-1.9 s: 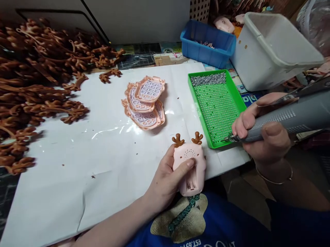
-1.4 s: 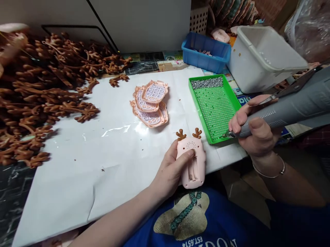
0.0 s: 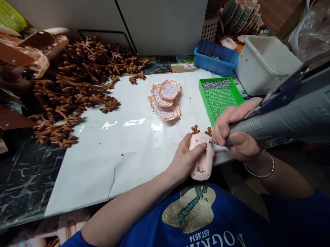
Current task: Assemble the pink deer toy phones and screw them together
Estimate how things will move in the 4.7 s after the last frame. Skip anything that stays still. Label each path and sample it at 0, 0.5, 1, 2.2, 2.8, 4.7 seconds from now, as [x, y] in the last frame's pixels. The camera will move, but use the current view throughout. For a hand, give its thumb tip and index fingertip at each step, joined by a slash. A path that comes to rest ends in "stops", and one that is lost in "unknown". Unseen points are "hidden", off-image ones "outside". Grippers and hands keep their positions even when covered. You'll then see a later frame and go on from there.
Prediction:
pink deer toy phone with antlers: [202, 155] [202, 154] [202, 153] [203, 157] [203, 168] [196, 142]
gray electric screwdriver: hidden [287, 100] [287, 100] [283, 88] [299, 97] [304, 97]
left hand: [207, 141]/[202, 140] [206, 139]/[201, 136] [206, 140]/[202, 137] [208, 143]/[204, 139] [209, 169]/[210, 156] [203, 141]/[199, 129]

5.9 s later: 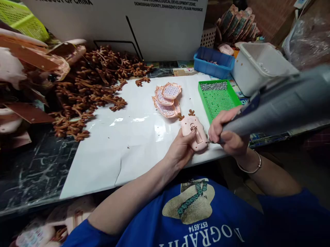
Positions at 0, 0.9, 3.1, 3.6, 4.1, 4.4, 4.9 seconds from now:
pink deer toy phone with antlers: [194, 132] [193, 134] [157, 145] [170, 164] outside outside hidden
gray electric screwdriver: [281, 106] [285, 92] hidden hidden hidden hidden [275, 82]
left hand: [198, 130]/[195, 122] [192, 129]/[193, 120] [133, 154]/[147, 151] [143, 174]/[153, 176] outside unknown
right hand: [219, 133]/[219, 122] [242, 106]/[246, 97] [174, 169]/[157, 173] [148, 201]/outside unknown

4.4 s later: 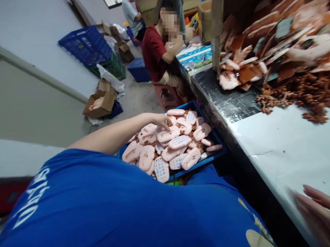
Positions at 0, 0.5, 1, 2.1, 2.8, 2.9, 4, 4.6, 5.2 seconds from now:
pink toy phone shell: hidden hidden [229, 58] outside outside outside [301, 181] [290, 180] [319, 192]
green circuit board: hidden hidden hidden outside outside outside [304, 166] [309, 169] outside

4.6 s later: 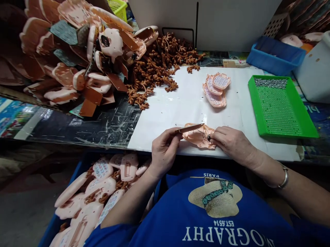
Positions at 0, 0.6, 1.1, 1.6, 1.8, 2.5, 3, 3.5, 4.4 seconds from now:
pink toy phone shell: [199, 136] [203, 137] stops
green circuit board: [190, 128] [204, 133] [231, 128] [234, 135] [232, 136] [224, 132] [218, 131] [217, 131] [211, 131]
left hand: [179, 135]/[181, 131] [205, 142]/[202, 142] [208, 135]/[208, 126] [210, 139]/[209, 139] [208, 143]/[209, 141] [209, 143]/[208, 143] [208, 144]/[208, 144] stops
right hand: [212, 138]/[214, 143] [201, 147]/[209, 121] [223, 134]/[222, 140] [229, 138]/[228, 139] [227, 140]/[229, 138] [225, 137]/[224, 133] [220, 134]/[217, 132] [219, 134]/[219, 135] [214, 132]/[212, 132]

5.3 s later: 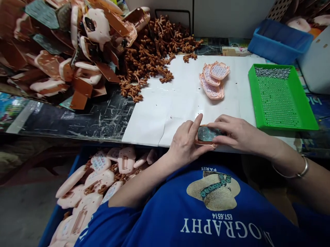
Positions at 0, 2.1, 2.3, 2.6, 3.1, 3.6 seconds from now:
gray electric screwdriver: [309, 62] [309, 62] outside outside outside outside
pink toy phone shell: [205, 137] [217, 134] [224, 133] [235, 132] [233, 133] [232, 133]
green circuit board: [207, 134] [214, 133] [221, 132] [233, 131] [230, 132] [231, 132]
left hand: [215, 149]/[204, 113] [209, 142]/[216, 139] [218, 140]/[224, 137] [229, 139]/[234, 137] [226, 139]/[233, 136] [226, 140]/[232, 137]

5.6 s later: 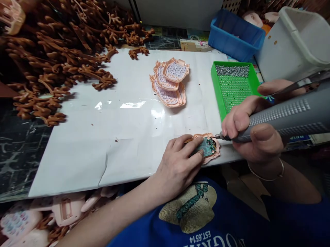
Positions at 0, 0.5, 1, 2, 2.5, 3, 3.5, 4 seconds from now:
gray electric screwdriver: [289, 115] [319, 109] outside outside outside hidden hidden [293, 166]
pink toy phone shell: [205, 148] [206, 150] [206, 144] [205, 150] [203, 169] [182, 218] [181, 217] [167, 216]
green circuit board: [203, 148] [203, 147] [195, 148] [197, 147] [199, 148] [198, 158] [199, 158] [194, 153]
left hand: [201, 159]/[202, 156] [202, 159]/[203, 156] [187, 159]/[203, 152] [191, 159]/[205, 152] [197, 159]/[205, 149] [197, 162]/[198, 154] [200, 169]/[190, 164] [175, 144]/[179, 134]

